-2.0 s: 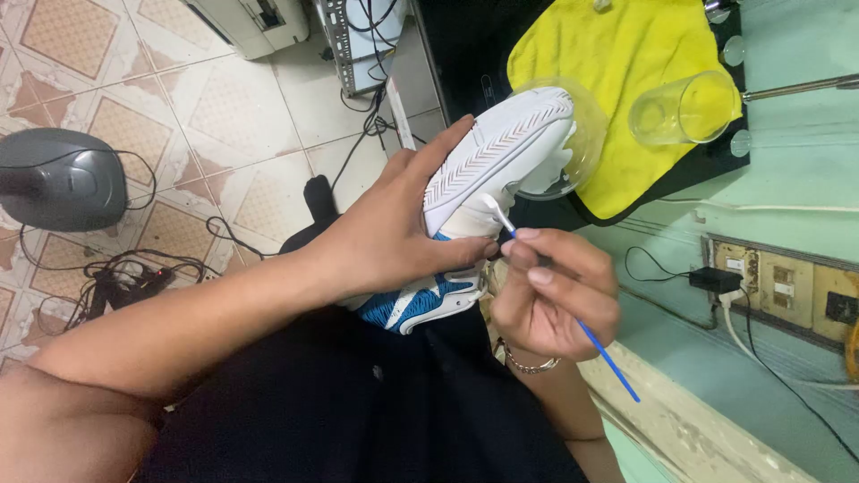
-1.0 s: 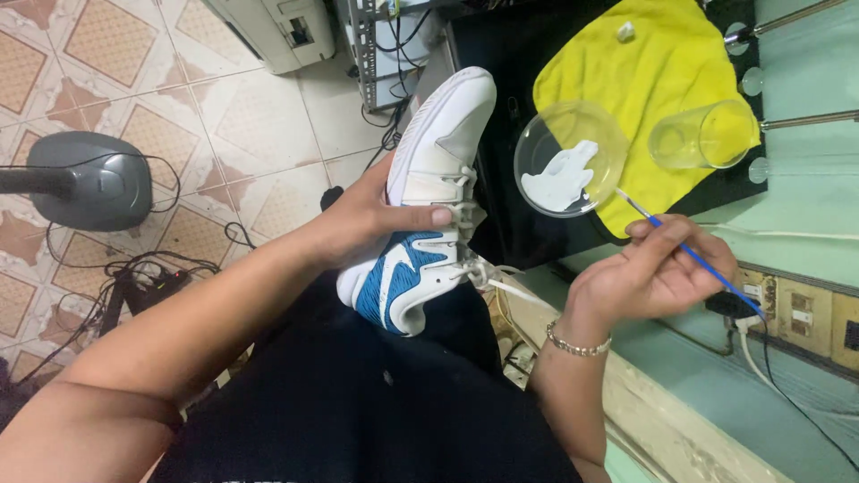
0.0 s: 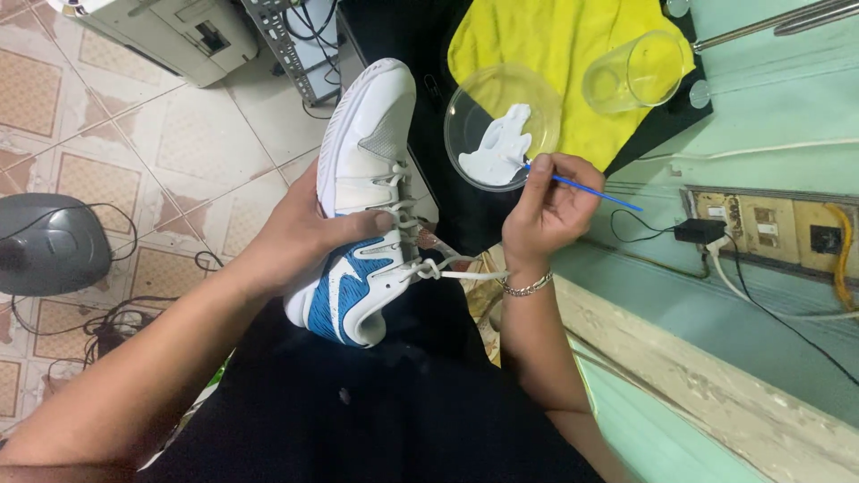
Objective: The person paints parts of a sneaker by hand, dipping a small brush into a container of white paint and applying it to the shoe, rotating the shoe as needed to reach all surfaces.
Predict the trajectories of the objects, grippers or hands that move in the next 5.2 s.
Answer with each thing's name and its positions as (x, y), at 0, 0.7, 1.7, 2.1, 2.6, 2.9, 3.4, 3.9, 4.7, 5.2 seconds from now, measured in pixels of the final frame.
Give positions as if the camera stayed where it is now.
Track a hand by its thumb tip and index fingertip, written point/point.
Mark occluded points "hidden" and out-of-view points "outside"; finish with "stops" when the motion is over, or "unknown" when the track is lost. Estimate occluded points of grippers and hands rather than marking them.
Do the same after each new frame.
white and blue sneaker: (357, 204) (374, 213) stops
small blue paintbrush: (578, 185) (495, 235) (475, 237) (493, 238) (484, 239) (489, 247) (489, 253) (491, 254) (487, 257) (483, 254)
left hand: (385, 222)/(375, 162) (400, 235)/(353, 122) (404, 243)/(338, 119) (406, 243)/(345, 122) (401, 241)/(344, 121) (403, 245)/(344, 124) (404, 248)/(346, 125) (404, 249)/(344, 122) stops
right hand: (545, 162)/(563, 159) (445, 208)/(486, 215) (425, 205)/(459, 213) (450, 199)/(481, 215) (437, 206)/(473, 218) (443, 209)/(480, 225) (443, 214)/(481, 230) (447, 212)/(486, 232) (442, 217)/(479, 235) (436, 213)/(474, 227)

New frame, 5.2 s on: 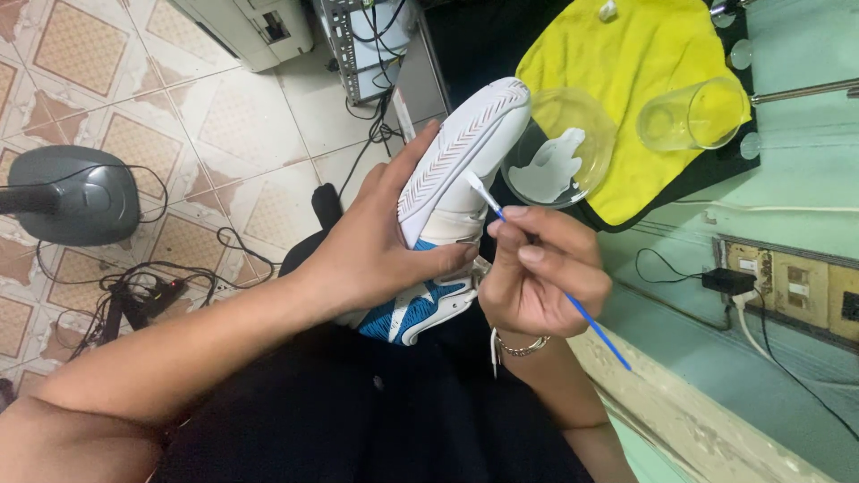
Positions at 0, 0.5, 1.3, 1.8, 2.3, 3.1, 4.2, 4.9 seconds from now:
white and blue sneaker: (442, 217) (440, 220) (433, 220) (432, 218) (337, 177) (203, 171) (389, 193) (388, 183)
small blue paintbrush: (548, 271) (566, 266) (550, 273) (554, 274) (620, 264) (388, 226) hidden (686, 301)
left hand: (461, 260)/(427, 122) (461, 261)/(427, 123) (455, 258)/(433, 126) (458, 256)/(440, 128) (204, 145)/(347, 125) (81, 235)/(111, 138) (329, 185)/(387, 183) (343, 168)/(402, 181)
right hand: (505, 224)/(543, 243) (527, 219)/(566, 244) (510, 231)/(546, 249) (519, 233)/(555, 254) (604, 234)/(615, 253) (351, 242)/(358, 171) (480, 71)/(443, 68) (715, 325)/(720, 258)

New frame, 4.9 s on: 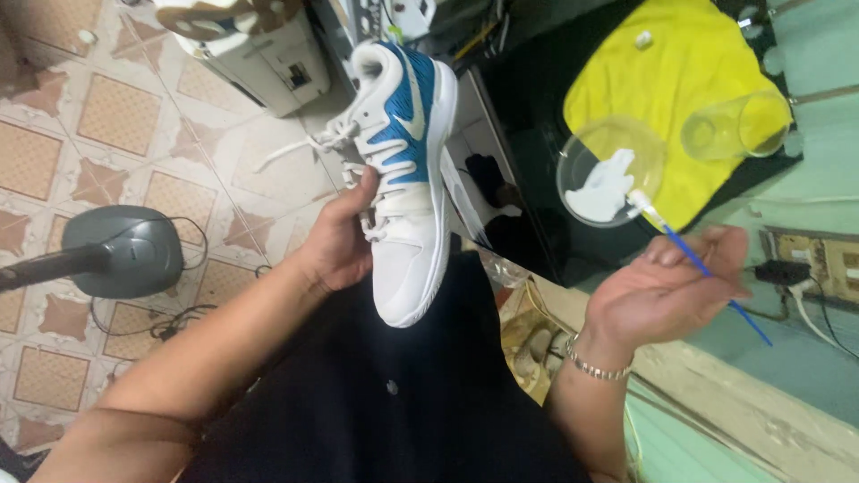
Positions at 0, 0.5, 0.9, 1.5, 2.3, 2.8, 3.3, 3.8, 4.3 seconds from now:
white and blue sneaker: (407, 181) (421, 199) (426, 209) (423, 204) stops
small blue paintbrush: (702, 267) (649, 220) (635, 215) (648, 218) (556, 269) (548, 278) (544, 277) (546, 281) (565, 276)
left hand: (366, 169)/(419, 180) (385, 189)/(431, 190) (389, 201)/(435, 198) (389, 195)/(441, 200) (416, 219)/(424, 183) (413, 218)/(425, 185) (415, 220)/(419, 184) (418, 224)/(421, 186) (418, 224)/(426, 186)
right hand: (734, 286)/(730, 222) (629, 205)/(644, 203) (614, 198)/(628, 199) (631, 200)/(643, 200) (516, 248)/(556, 257) (513, 257)/(554, 264) (507, 257)/(548, 264) (507, 260)/(549, 265) (524, 250)/(563, 261)

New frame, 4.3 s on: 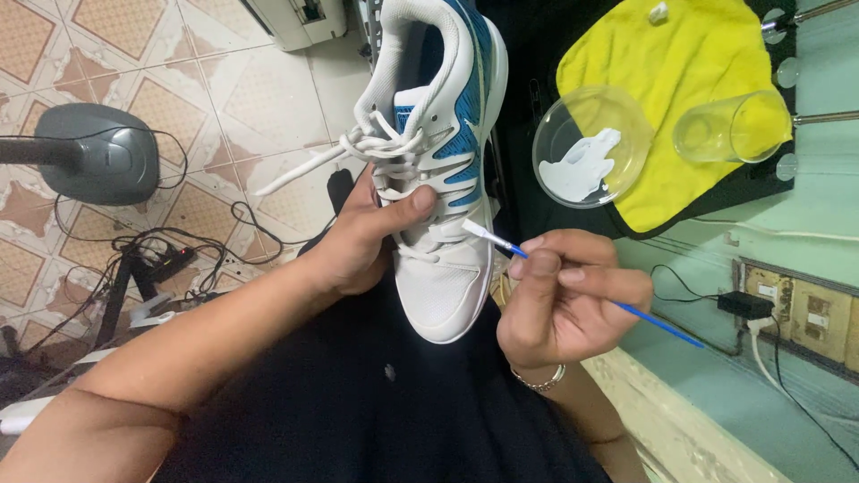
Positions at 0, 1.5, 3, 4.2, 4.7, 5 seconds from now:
small blue paintbrush: (582, 284) (576, 282) (575, 253) (596, 270) (592, 265) (597, 273)
left hand: (428, 195)/(441, 150) (426, 195)/(440, 157) (411, 196)/(447, 172) (404, 200)/(442, 178) stops
right hand: (542, 246)/(585, 268) (534, 252)/(574, 270) (543, 230)/(582, 240) (565, 231)/(601, 255) (554, 239)/(587, 256) (561, 242)/(593, 265)

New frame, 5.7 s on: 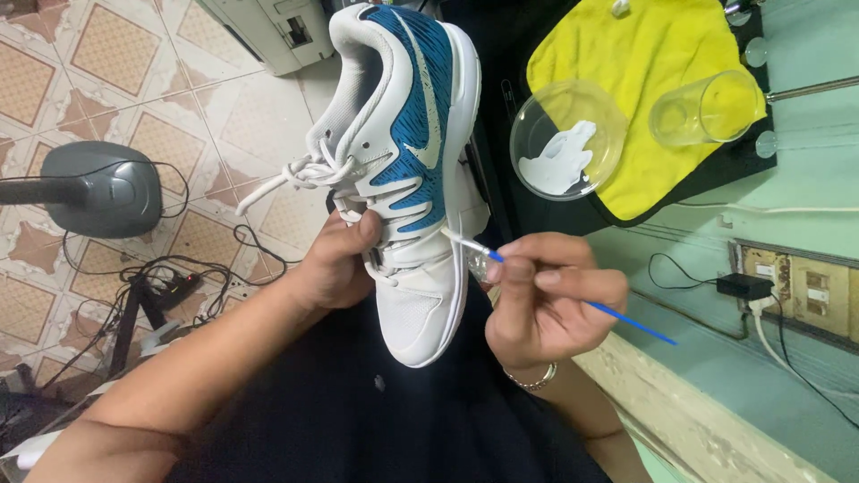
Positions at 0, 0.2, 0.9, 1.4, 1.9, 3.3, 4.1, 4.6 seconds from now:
left hand: (371, 217)/(415, 189) (369, 219)/(414, 194) (364, 216)/(409, 188) (360, 217)/(408, 191) (361, 213)/(408, 190) (369, 202)/(407, 182) stops
right hand: (521, 256)/(567, 275) (528, 261)/(571, 278) (506, 254)/(550, 272) (520, 251)/(558, 269) (507, 255)/(548, 269) (531, 246)/(565, 265) (510, 251)/(550, 262) (507, 254)/(549, 266)

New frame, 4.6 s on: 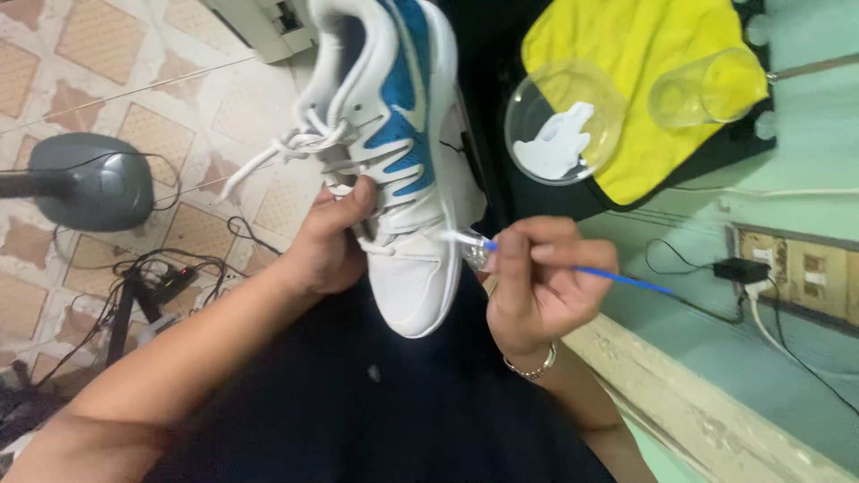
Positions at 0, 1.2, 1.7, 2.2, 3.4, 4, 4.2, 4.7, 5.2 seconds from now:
white and blue sneaker: (397, 161) (380, 153) (385, 148) (378, 149) stops
small blue paintbrush: (560, 264) (633, 196) (569, 259) (540, 263) (524, 285) (514, 288) (513, 292) (528, 279) (532, 256)
left hand: (364, 185)/(400, 161) (349, 157)/(400, 154) (371, 169)/(383, 140) (368, 174)/(367, 128) (375, 182)/(374, 133) (375, 183)/(364, 133) (374, 183)/(365, 133) (372, 183)/(370, 132) (364, 180)/(363, 130)
right hand: (506, 239)/(549, 251) (608, 169)/(628, 185) (549, 234)/(585, 248) (507, 234)/(546, 246) (482, 253)/(520, 267) (474, 257)/(516, 270) (472, 260)/(516, 274) (495, 246)/(532, 265) (493, 230)/(531, 245)

